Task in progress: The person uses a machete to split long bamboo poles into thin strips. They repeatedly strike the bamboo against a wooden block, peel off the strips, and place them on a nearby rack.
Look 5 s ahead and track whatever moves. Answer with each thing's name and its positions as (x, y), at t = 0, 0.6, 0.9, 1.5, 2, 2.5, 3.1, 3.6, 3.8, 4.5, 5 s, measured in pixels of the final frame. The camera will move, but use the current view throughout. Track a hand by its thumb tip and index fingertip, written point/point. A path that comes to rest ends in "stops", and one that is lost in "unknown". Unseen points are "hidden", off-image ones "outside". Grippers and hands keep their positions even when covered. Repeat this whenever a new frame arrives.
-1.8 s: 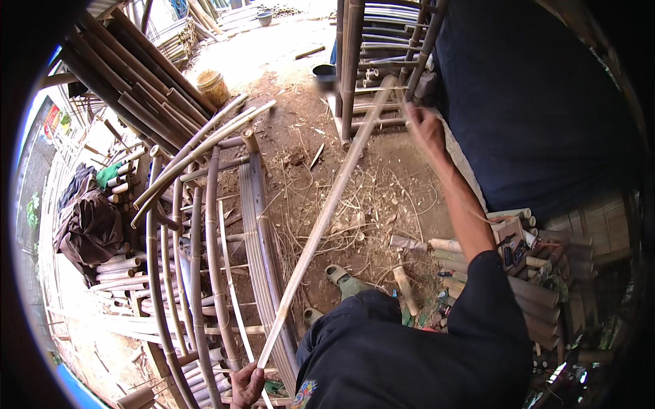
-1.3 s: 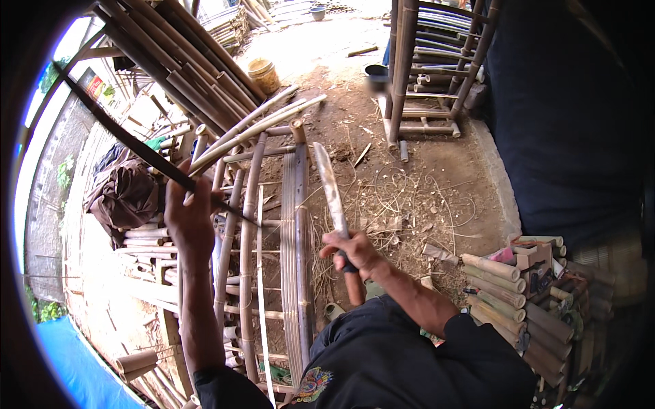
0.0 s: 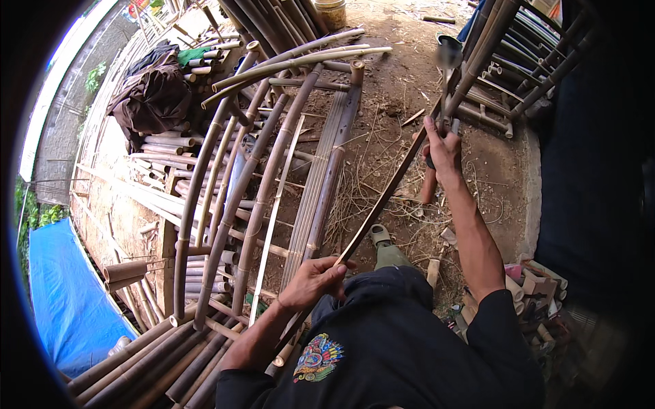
machete: (440, 128) (382, 150) (439, 100) (479, 92) (357, 185) (445, 94) (510, 72) (348, 210) (388, 157) (429, 117) (397, 145)
thin bamboo strip: (381, 202) (372, 167) (390, 172) (381, 167) (367, 142) (390, 170) (398, 172) (370, 153) (379, 171) (369, 163) (379, 171)
left hand: (344, 266)/(352, 265) (343, 246)/(344, 238) (318, 291)/(320, 285) (292, 299)/(297, 296) (339, 213)/(348, 203) (309, 300)/(320, 289) (290, 316)/(300, 305) (339, 208)/(358, 196) (340, 233)/(361, 220) (315, 282)/(332, 272) (334, 267)/(347, 271)
right hand: (425, 119)/(424, 135) (391, 171)/(410, 177) (442, 122)/(454, 136) (478, 109)/(490, 121) (370, 210)/(391, 199) (453, 122)/(462, 135) (507, 92)/(511, 110) (368, 223)/(391, 209) (395, 186)/(417, 184) (448, 151)/(451, 162) (412, 167)/(427, 168)

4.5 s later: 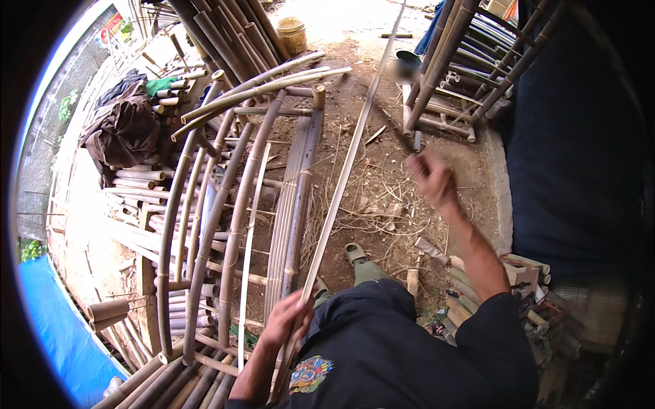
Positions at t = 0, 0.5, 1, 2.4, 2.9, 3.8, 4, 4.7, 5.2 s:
machete: (397, 133) (368, 162) (435, 120) (410, 121) (450, 104) (348, 175) (364, 159) (482, 97) (507, 115)
thin bamboo strip: (343, 182) (353, 188) (378, 214) (369, 197) (364, 220) (356, 161) (363, 177) (396, 218) (369, 207)
left hand: (302, 300)/(316, 290) (319, 284)/(331, 287) (307, 344)/(307, 341) (316, 305)/(318, 296) (270, 346)/(271, 346) (331, 243)/(337, 228) (336, 255)/(340, 242) (278, 351)/(289, 349) (273, 329)/(286, 335)
right hand: (417, 163)/(421, 173) (384, 182)/(398, 181) (412, 133)/(405, 142) (415, 145)/(429, 148) (459, 129)/(467, 140) (364, 197)/(379, 193) (377, 192)/(387, 190) (486, 116)/(489, 133) (507, 121)/(492, 140)

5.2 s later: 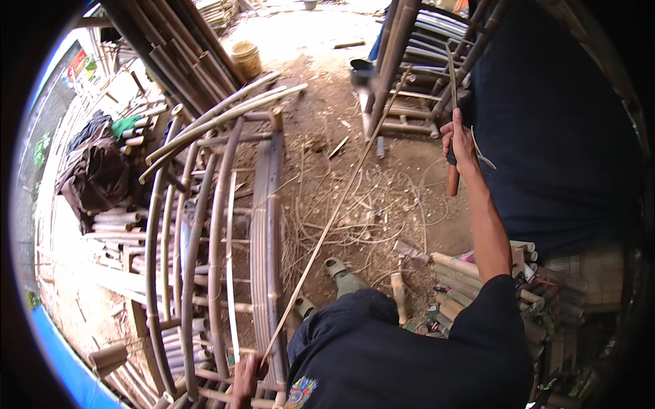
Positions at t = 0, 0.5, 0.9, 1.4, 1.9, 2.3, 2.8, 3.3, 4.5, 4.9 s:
machete: (454, 107) (299, 231) (313, 190) (341, 159) (392, 118) (360, 138) (321, 191) (380, 105) (296, 231) (232, 254)
thin bamboo strip: (330, 225) (309, 171) (311, 198) (325, 214) (328, 245) (308, 207) (327, 171) (349, 202) (182, 300) (204, 308)
left hand: (258, 355)/(273, 359) (298, 250)/(302, 248) (297, 278)/(293, 268) (300, 298)/(298, 287) (267, 359)/(267, 360) (275, 307)/(277, 299) (308, 268)/(307, 259) (309, 322)/(309, 315) (123, 365)/(132, 355) (160, 381)/(162, 366)
right hand: (455, 114)/(444, 135) (314, 249)/(336, 228) (327, 214)/(349, 210) (348, 184)/(366, 183) (405, 135)/(421, 144) (377, 158)/(385, 165) (340, 196)/(352, 196) (391, 123)/(399, 136) (294, 242)/(303, 245) (226, 260)/(231, 264)

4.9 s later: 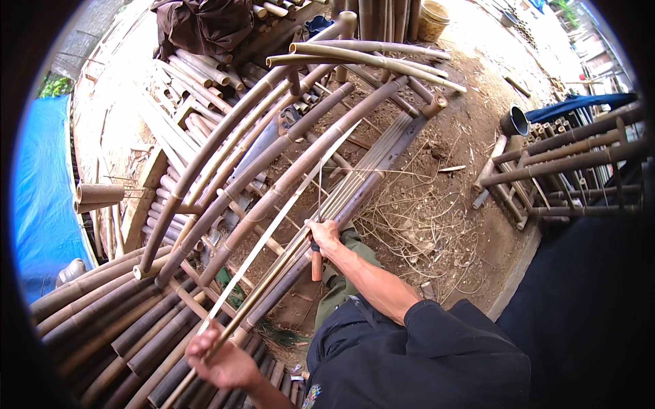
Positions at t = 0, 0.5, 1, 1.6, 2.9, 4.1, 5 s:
machete: (318, 217) (377, 224) (375, 134) (380, 130) (297, 250) (320, 226) (385, 154)
thin bamboo strip: (268, 278) (289, 257) (314, 182) (310, 177) (292, 262) (288, 252) (328, 210)
left hand: (186, 361)/(199, 350) (146, 297)/(157, 286) (140, 352)/(143, 336) (128, 384)/(131, 381) (251, 291)/(248, 302) (251, 286)/(245, 298) (296, 261)/(280, 253)
right hand: (307, 218)/(309, 225) (360, 223)/(361, 227) (366, 139)/(372, 142) (372, 134)/(379, 136) (309, 254)/(296, 241) (329, 249)/(324, 231) (390, 167)/(389, 154)

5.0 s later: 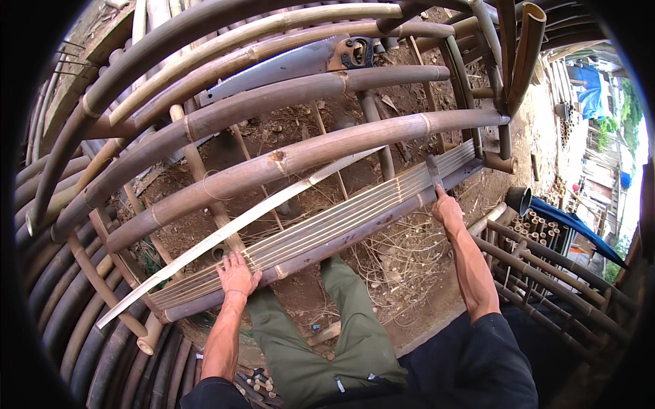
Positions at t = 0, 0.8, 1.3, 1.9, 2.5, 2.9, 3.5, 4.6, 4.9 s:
machete: (437, 184) (309, 321) (402, 378) (396, 404) outside outside outside outside outside
wide bamboo slat: (241, 223) (278, 264) (167, 220) hidden (543, 379) (509, 384) (507, 388) (515, 400) (510, 397)
left hand: (259, 271)/(237, 248) (285, 355)/(249, 341) unknown
right hand: (436, 204)/(440, 186) (362, 341)/(367, 315) (388, 401)/(393, 390) (385, 408)/(392, 403) outside outside outside outside outside

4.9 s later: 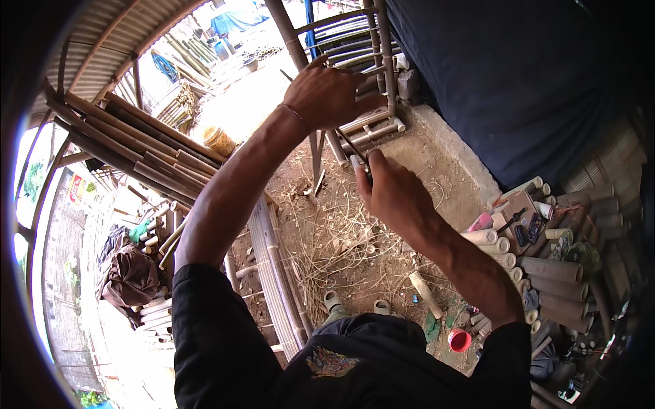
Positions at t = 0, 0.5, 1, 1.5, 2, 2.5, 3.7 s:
machete: (348, 143) (307, 151) (278, 110) (276, 110) (291, 165) (332, 212) (322, 258)
wide bamboo slat: (316, 148) (277, 117) (269, 148) (274, 151) (273, 167) (291, 162) (290, 211)
left hand: (382, 104)/(363, 78) (285, 106)/(270, 76) (218, 29)/(223, 30) (243, 38)/(239, 43) (234, 40)/(234, 46) (266, 110)/(268, 101) (289, 210)/(290, 207)
right hand: (356, 169)/(373, 169) (304, 169)/(317, 173) (269, 136)/(286, 136) (279, 136)/(296, 134) (294, 179)/(308, 178) (324, 218)/(334, 220) (322, 271)/(330, 271)

